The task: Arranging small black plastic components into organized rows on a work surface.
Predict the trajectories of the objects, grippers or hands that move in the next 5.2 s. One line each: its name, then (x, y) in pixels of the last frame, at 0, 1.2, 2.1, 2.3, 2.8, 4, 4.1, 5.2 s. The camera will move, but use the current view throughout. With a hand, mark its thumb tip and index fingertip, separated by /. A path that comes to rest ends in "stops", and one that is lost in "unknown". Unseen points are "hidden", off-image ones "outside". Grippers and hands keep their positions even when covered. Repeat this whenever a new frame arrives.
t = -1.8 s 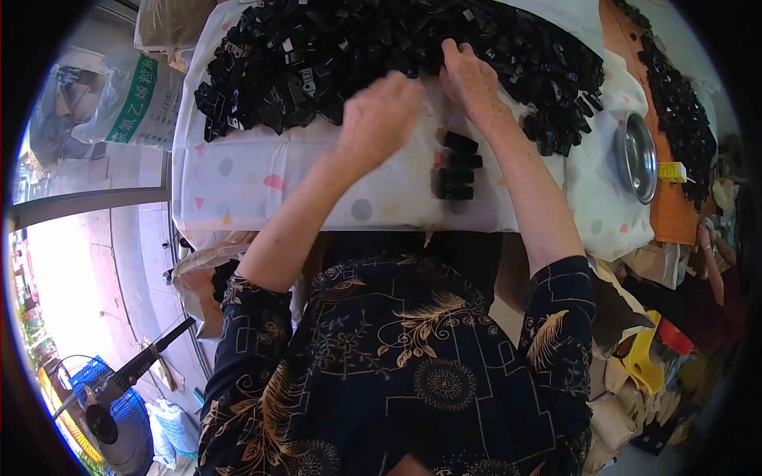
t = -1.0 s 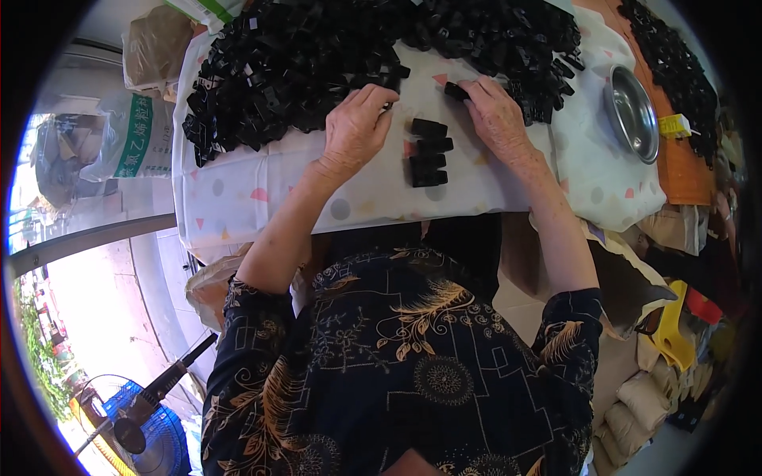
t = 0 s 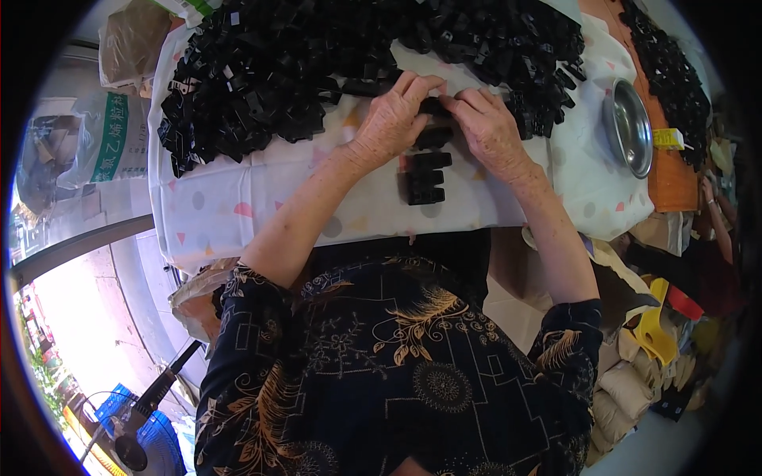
black plastic buckle frame: (429, 106) (435, 131) stops
black plastic buckle frame: hidden (455, 101) (435, 98) (451, 105) (458, 120) stops
black plastic lever piece: hidden (496, 104) (454, 100) hidden hidden hidden hidden hidden
black plastic buckle frame: hidden hidden hidden hidden (383, 89) (457, 96) (457, 96) (446, 88)
black plastic lever piece: hidden hidden hidden hidden (518, 118) (496, 132) (497, 132) (462, 95)
left hand: (424, 117)/(440, 86) (441, 99)/(442, 78) (442, 110)/(445, 89) (428, 107)/(433, 86) (370, 81)/(375, 72) (452, 104)/(451, 83) stops
right hand: (460, 117)/(445, 100) (496, 114)/(499, 99) (468, 115)/(456, 97) (475, 113)/(468, 93) (519, 126)/(524, 113) (515, 153)/(506, 117) (519, 152)/(507, 116) (475, 106)/(465, 88)

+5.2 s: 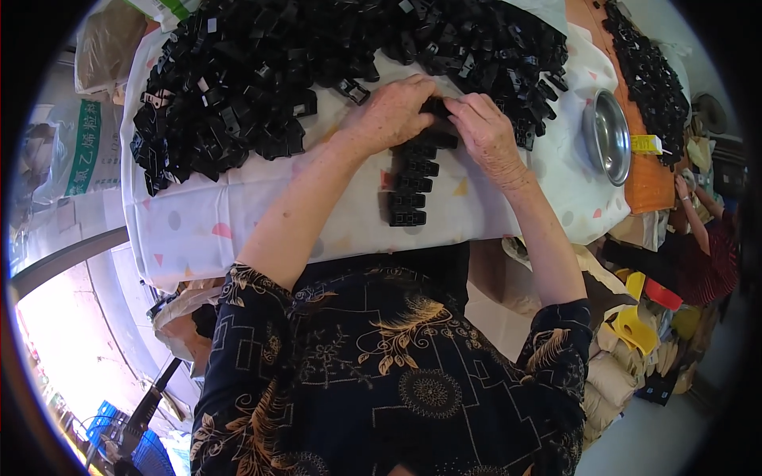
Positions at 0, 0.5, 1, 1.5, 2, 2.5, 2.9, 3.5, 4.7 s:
row of black plastic clips: (411, 186) (411, 186) (411, 186) (411, 186) (411, 186) (411, 186) (411, 186) (425, 157) (386, 143)
black plastic buckle frame: (431, 106) (441, 124) (454, 129) (454, 129) (454, 129) (454, 129) (454, 129) hidden hidden
black plastic buckle frame: hidden hidden (370, 67) (447, 100) (430, 99) (431, 97) (437, 99) hidden hidden
black plastic lever piece: hidden hidden (487, 107) (467, 126) (479, 109) (446, 100) hidden hidden hidden
left hand: (429, 118)/(432, 97) (415, 115)/(425, 94) (354, 94)/(364, 85) (447, 108)/(448, 89) (425, 90)/(446, 83) (424, 102)/(435, 84) (426, 104)/(434, 87) (413, 216)/(426, 161) (363, 159)/(373, 139)
right hand: (456, 120)/(448, 102) (468, 135)/(455, 106) (486, 117)/(494, 106) (477, 137)/(475, 122) (481, 118)/(484, 102) (456, 109)/(453, 91) (457, 114)/(448, 96) (427, 154)/(407, 122) (379, 130)/(384, 120)

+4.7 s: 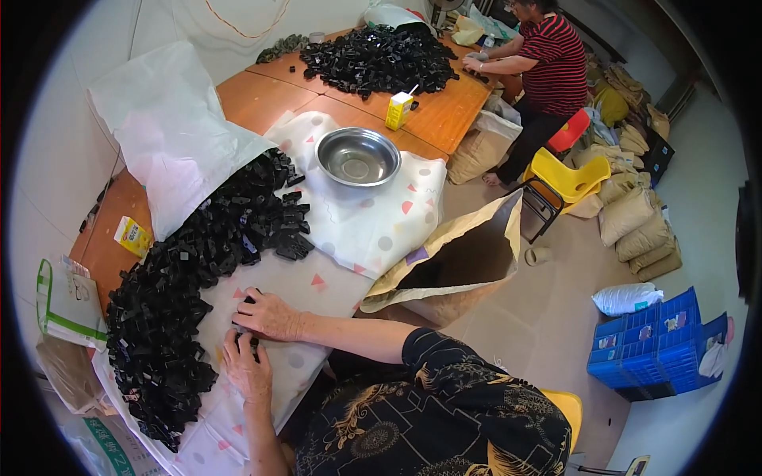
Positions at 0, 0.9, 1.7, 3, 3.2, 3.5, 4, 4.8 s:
row of black plastic clips: (246, 334) (219, 364) outside hidden hidden hidden hidden hidden
black plastic buckle frame: hidden hidden hidden (298, 325) (300, 327) (280, 331) (271, 344) (287, 347)
black plastic lever piece: hidden hidden hidden (290, 265) (287, 277) (292, 276) (293, 276) (291, 315)
left hand: (257, 350)/(248, 335) (228, 344)/(216, 344) outside (260, 356)/(253, 351) (297, 333)/(293, 322) (283, 337)/(275, 332) (284, 365)/(285, 351) (292, 355)/(282, 348)
right hand: (246, 327)/(241, 321) (225, 341)/(220, 332) outside (294, 265)/(285, 258) (291, 276)/(280, 268) (299, 277)/(285, 270) (300, 277)/(287, 271) (300, 320)/(286, 312)

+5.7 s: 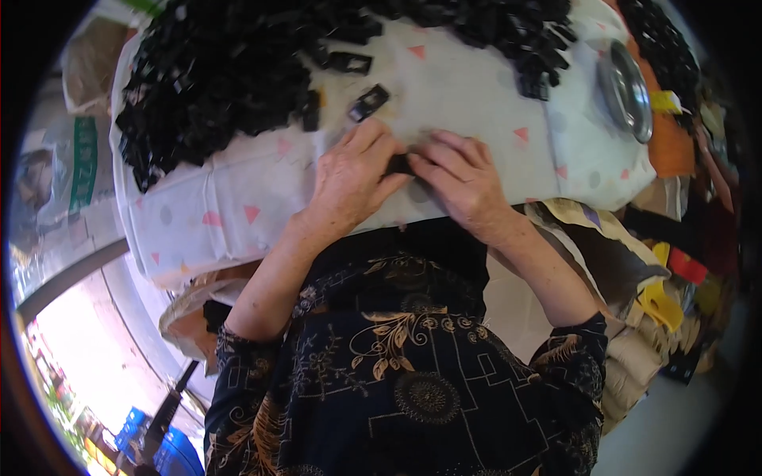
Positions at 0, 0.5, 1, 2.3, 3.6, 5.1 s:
black plastic buckle frame: (400, 164) (441, 159) stops
black plastic buckle frame: (368, 104) (385, 99) (433, 106) (410, 112) (448, 124) (448, 124)
black plastic lever piece: hidden (542, 82) (540, 88) (429, 111) hidden hidden
black plastic buckle frame: (349, 63) (349, 63) (349, 63) (349, 63) (435, 77) (423, 80)
left hand: (397, 178)/(398, 148) (370, 108)/(381, 81) (411, 113)/(411, 87) (413, 127)/(409, 100) (411, 88)/(429, 70) (351, 41)/(354, 21)
right hand: (431, 178)/(416, 155) (541, 87)/(549, 75) (534, 96)/(540, 84) (450, 118)/(434, 100) (497, 96)/(494, 76) (517, 57)/(534, 39)

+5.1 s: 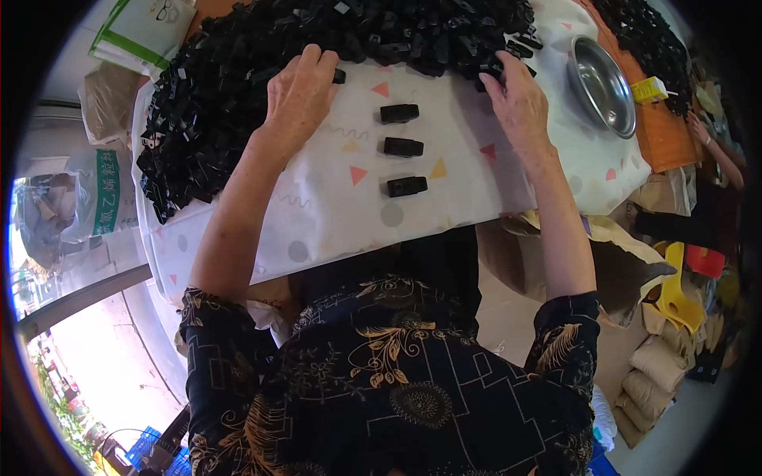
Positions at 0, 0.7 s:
black plastic buckle frame: (337, 76) (407, 122)
black plastic lever piece: (486, 82) (464, 124)
left hand: (331, 85)/(330, 67) (405, 127)/(396, 106)
right hand: (486, 76)/(498, 55) (465, 120)/(477, 112)

